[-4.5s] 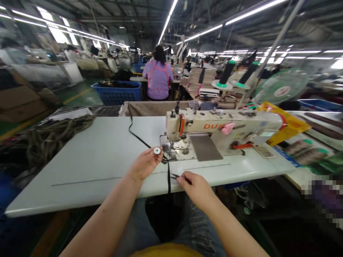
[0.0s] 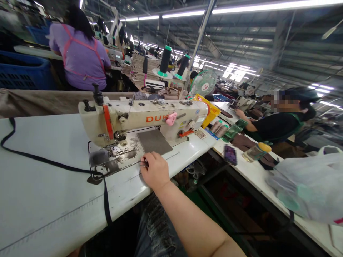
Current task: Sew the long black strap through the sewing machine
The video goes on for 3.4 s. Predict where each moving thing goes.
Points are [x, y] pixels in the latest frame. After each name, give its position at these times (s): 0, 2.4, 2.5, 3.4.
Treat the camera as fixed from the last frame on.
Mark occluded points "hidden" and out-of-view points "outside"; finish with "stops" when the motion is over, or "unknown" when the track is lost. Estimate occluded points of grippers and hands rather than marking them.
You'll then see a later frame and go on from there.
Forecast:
long black strap: [75, 170] [75, 170] [75, 170] [91, 165]

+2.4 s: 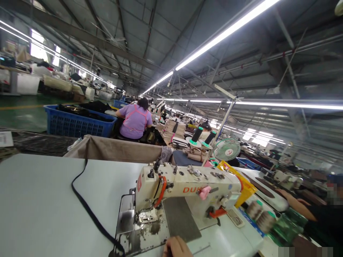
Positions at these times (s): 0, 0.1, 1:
long black strap: [100, 226] [100, 226] [109, 231]

